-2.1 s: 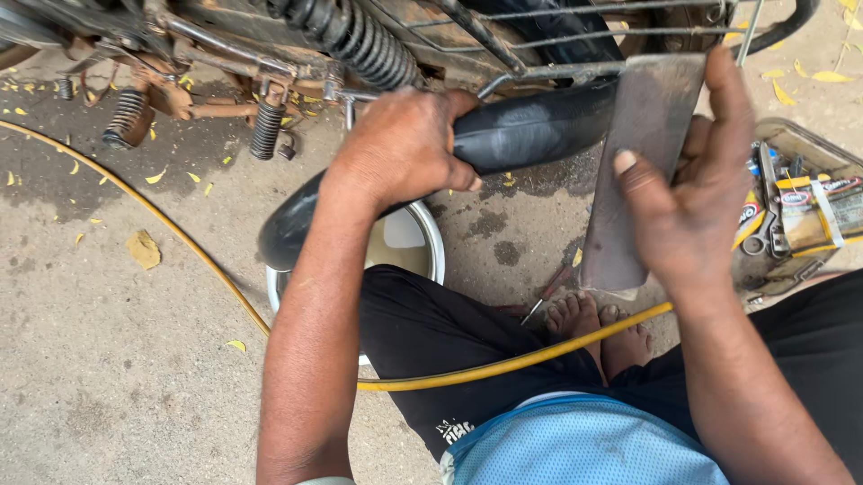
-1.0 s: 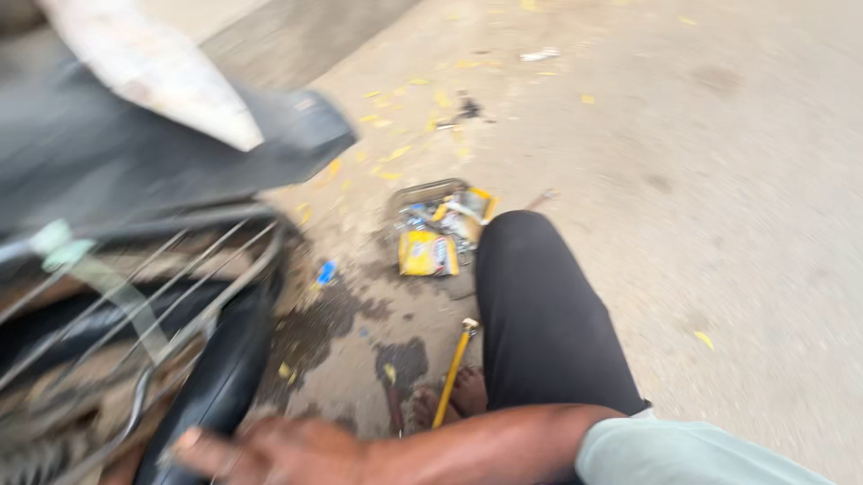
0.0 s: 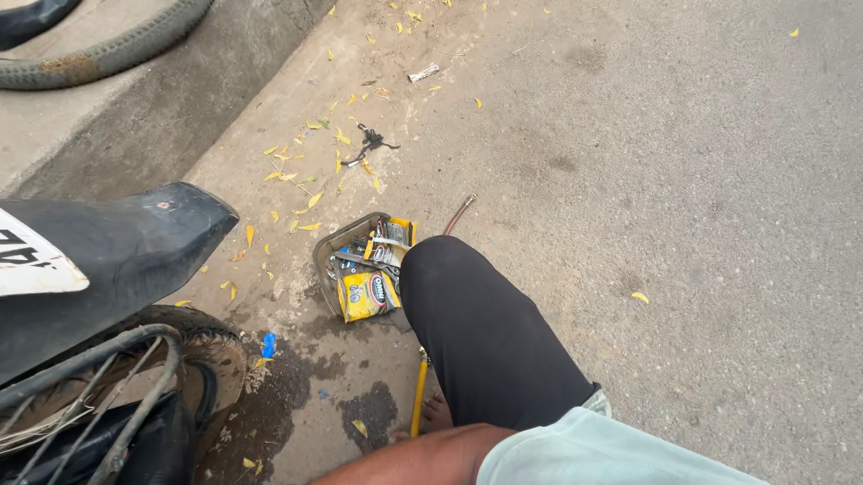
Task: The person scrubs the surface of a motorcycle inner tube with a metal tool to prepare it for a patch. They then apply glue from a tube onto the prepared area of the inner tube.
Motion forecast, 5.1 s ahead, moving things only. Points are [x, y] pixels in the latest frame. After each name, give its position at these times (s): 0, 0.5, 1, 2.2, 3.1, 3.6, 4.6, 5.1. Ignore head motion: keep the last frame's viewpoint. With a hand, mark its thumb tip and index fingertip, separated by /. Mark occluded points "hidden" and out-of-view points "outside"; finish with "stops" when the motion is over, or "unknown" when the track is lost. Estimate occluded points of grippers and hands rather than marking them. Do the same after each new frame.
flat grey metal scrubbing tool: hidden hidden [252, 439] outside outside outside [146, 448] [213, 477]

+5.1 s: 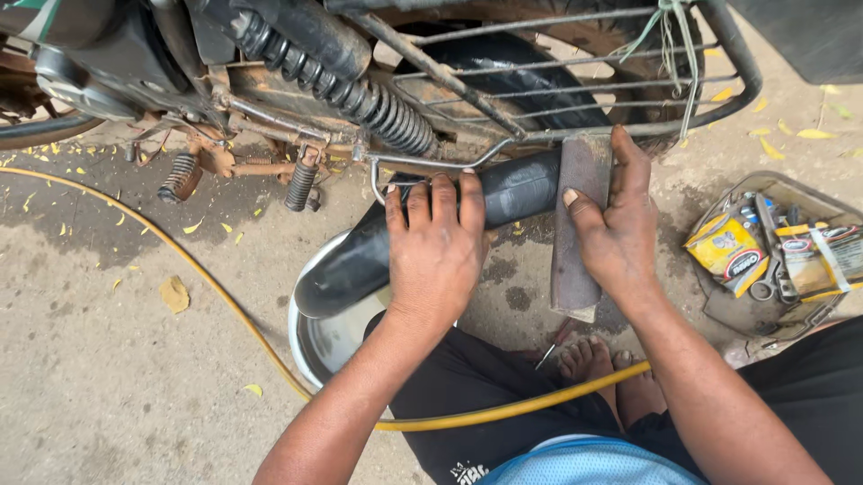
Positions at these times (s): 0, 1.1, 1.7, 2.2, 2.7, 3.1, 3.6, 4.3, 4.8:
black rubber inner tube: [510, 191] [496, 190] [510, 189] [505, 191] [500, 198] [498, 205] [515, 200] [504, 212] [507, 199]
flat grey metal scrubbing tool: [578, 229] [539, 162] [600, 182] [567, 238] [545, 249] [539, 252] [658, 378] [535, 197] [551, 155]
left hand: [485, 234]/[463, 159] [481, 229]/[459, 188] [482, 233]/[459, 189] [483, 234]/[459, 190] [492, 244]/[465, 197] [489, 246]/[467, 195] [484, 248]/[467, 191] [494, 250]/[473, 200] [497, 246]/[471, 208]
right hand: [578, 199]/[624, 132] [545, 154]/[593, 88] [578, 163]/[631, 94] [556, 201]/[603, 141] [552, 200]/[589, 136] [545, 199]/[581, 133] [644, 333]/[659, 270] [537, 203]/[565, 119] [557, 184]/[600, 105]

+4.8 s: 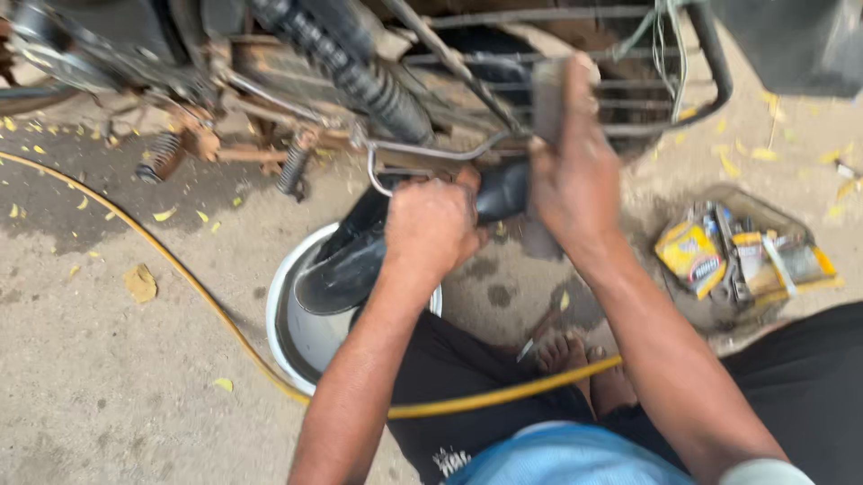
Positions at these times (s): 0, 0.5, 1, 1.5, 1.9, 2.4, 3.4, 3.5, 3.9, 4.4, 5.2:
black rubber inner tube: [499, 191] [507, 189] [506, 190] [501, 194] [499, 189] [486, 192] [497, 183] [497, 180] [491, 177] [464, 166] [456, 175]
flat grey metal scrubbing tool: [545, 148] [572, 155] [595, 199] [552, 250] [568, 232] [523, 221] [578, 138] [645, 162] [751, 241] [810, 285] [739, 289]
yellow Omni patch packet: [782, 264] [782, 264] [782, 264] [782, 264] [782, 264] [782, 264] [782, 264] [782, 264] [782, 264] [782, 264] [780, 247]
left hand: [487, 236]/[464, 198] [483, 228]/[460, 190] [480, 231]/[459, 190] [482, 233]/[463, 194] [480, 227]/[460, 188] [483, 228]/[460, 192] [475, 222]/[461, 171] [464, 219]/[457, 169] [448, 214]/[451, 151] [440, 202]/[399, 156] [439, 204]/[398, 147]
right hand: [548, 177]/[594, 103] [556, 172]/[606, 95] [569, 181]/[619, 98] [553, 212]/[594, 134] [566, 199]/[611, 125] [522, 213]/[552, 136] [564, 158]/[617, 82] [623, 173]/[691, 96] [716, 217]/[714, 180] [771, 251]/[777, 239] [756, 272]/[777, 270]

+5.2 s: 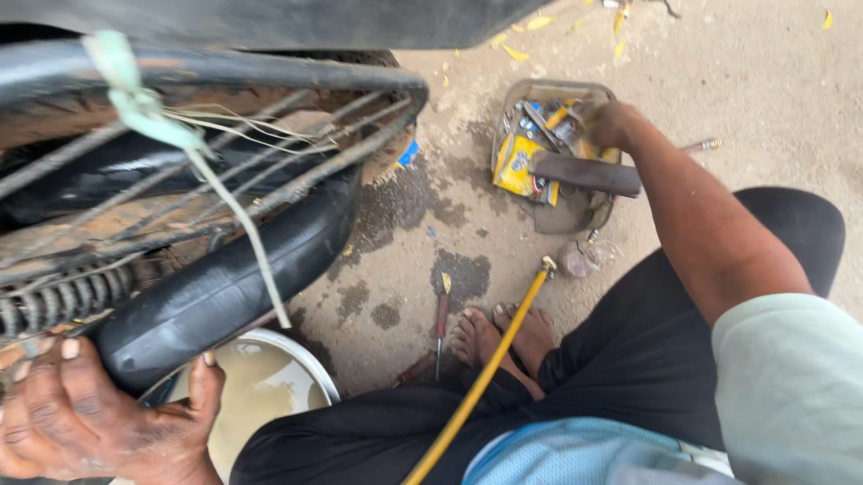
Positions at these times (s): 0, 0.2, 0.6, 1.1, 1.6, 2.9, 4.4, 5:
black rubber inner tube: [202, 303] [203, 297] [202, 298] [145, 297] [160, 294] [164, 290] [162, 291] [151, 292]
red and yellow glue tube: hidden [580, 122] [573, 123] [583, 97] [387, 291] [234, 319] [251, 303] [303, 220]
yellow Omni patch packet: [583, 128] [537, 149] [530, 141] stops
left hand: [204, 354]/[80, 341] [196, 363]/[84, 349] [207, 339]/[87, 320] [200, 321]/[66, 284] [211, 320]/[79, 286] [151, 321]/[158, 323] [183, 354]/[159, 352] [177, 339]/[177, 338]
right hand: [580, 141]/[595, 127] [542, 169]/[544, 157] [562, 127]/[573, 124] [559, 114]/[567, 115] [383, 271]/[381, 256] [279, 307]/[265, 296] [291, 281]/[283, 283] [331, 215]/[329, 200]

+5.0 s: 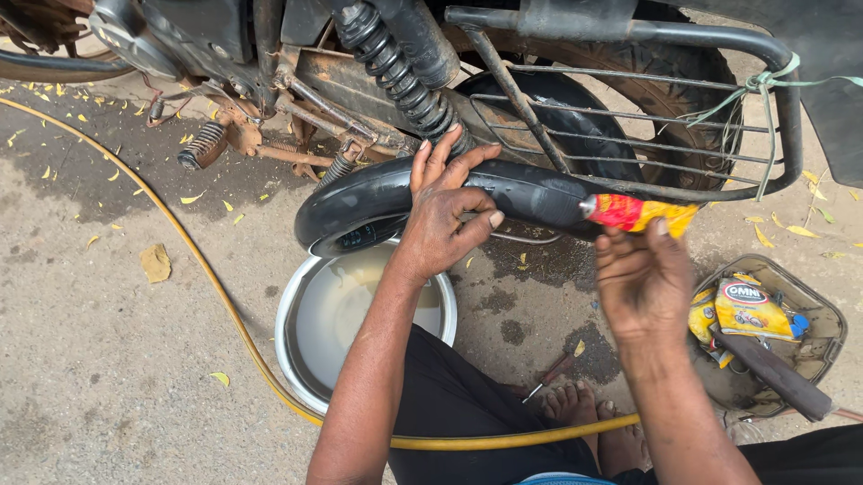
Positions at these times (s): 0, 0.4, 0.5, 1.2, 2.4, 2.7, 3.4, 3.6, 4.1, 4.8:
red and yellow glue tube: [639, 214] [633, 200] [629, 198] [623, 197] [621, 187] [620, 188] [638, 198] [629, 187] [615, 184] [605, 207]
right hand: [651, 226]/[647, 219] [650, 200]/[666, 189] [645, 197]/[662, 186] [641, 195]/[654, 187] [624, 185]/[645, 174] [622, 186]/[643, 175] [616, 190]/[624, 181] [637, 177]/[631, 175] [628, 174]/[610, 174] [583, 192]/[590, 191]

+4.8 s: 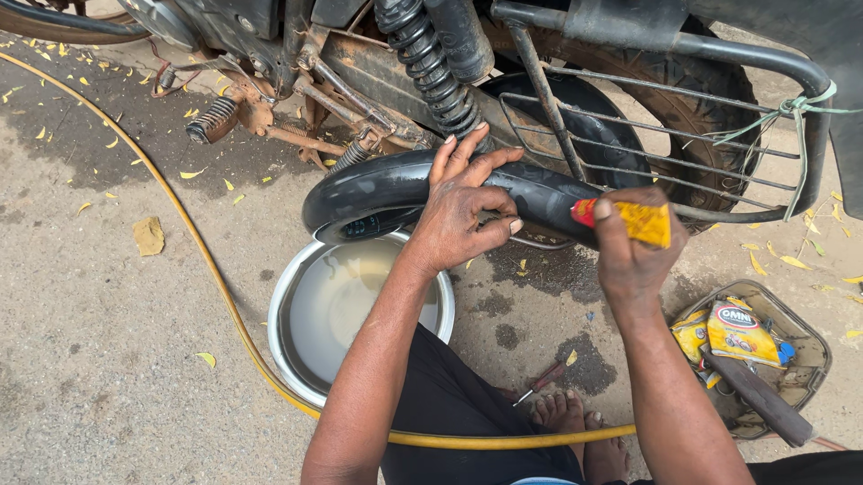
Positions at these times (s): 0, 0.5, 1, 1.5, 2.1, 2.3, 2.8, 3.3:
black rubber inner tube: [526, 187] [527, 188] [536, 196] stops
red and yellow glue tube: [623, 218] [642, 200] [640, 203] [634, 210] [627, 216] [614, 224] [638, 216] [637, 204]
left hand: [514, 232]/[508, 225] [518, 213]/[509, 212] [517, 163]/[504, 164] [520, 164]/[507, 162] [521, 164]/[506, 161] [520, 164]/[506, 161] [519, 164]/[506, 161] [514, 169]/[501, 161]
right hand: [603, 201]/[609, 201] [643, 184]/[643, 184] [641, 189]/[638, 187] [618, 195]/[616, 197] [610, 196]/[612, 202] [604, 200]/[607, 205] [638, 193]/[633, 196] [646, 181]/[638, 185]

